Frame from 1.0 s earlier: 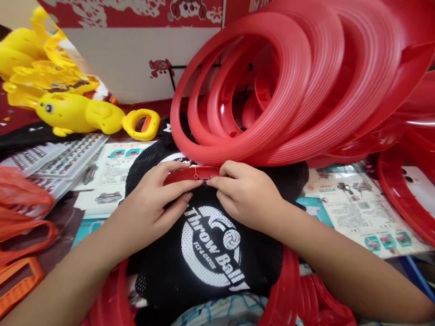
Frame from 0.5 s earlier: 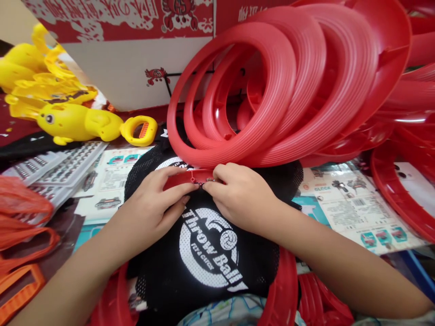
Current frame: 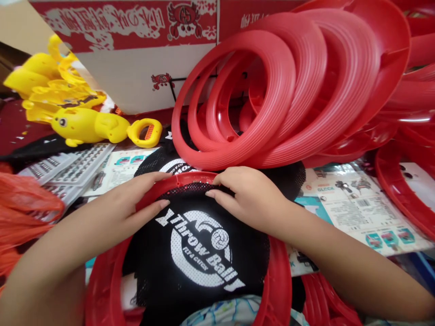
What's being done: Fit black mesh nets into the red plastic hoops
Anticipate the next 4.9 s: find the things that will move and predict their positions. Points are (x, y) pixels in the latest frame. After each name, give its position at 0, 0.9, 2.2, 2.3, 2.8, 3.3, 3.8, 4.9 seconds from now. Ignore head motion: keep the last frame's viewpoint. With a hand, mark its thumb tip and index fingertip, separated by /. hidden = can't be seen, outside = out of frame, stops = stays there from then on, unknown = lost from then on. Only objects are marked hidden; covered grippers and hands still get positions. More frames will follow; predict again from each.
red plastic hoop: (189, 270) (187, 271) (189, 271) (189, 271) (189, 271) (190, 271) (189, 272) (183, 279)
left hand: (171, 198)/(173, 172) (187, 203)/(203, 186) (187, 205)/(201, 183) (187, 206)/(205, 186) (189, 209)/(206, 188) (189, 210)/(206, 189) (188, 208)/(206, 189) (177, 189)/(184, 166)
right hand: (209, 190)/(215, 188) (217, 188)/(210, 189) (224, 184)/(215, 182) (225, 185)/(217, 184) (231, 188)/(222, 192) (232, 190)/(223, 192) (231, 190)/(223, 194) (230, 194)/(227, 193)

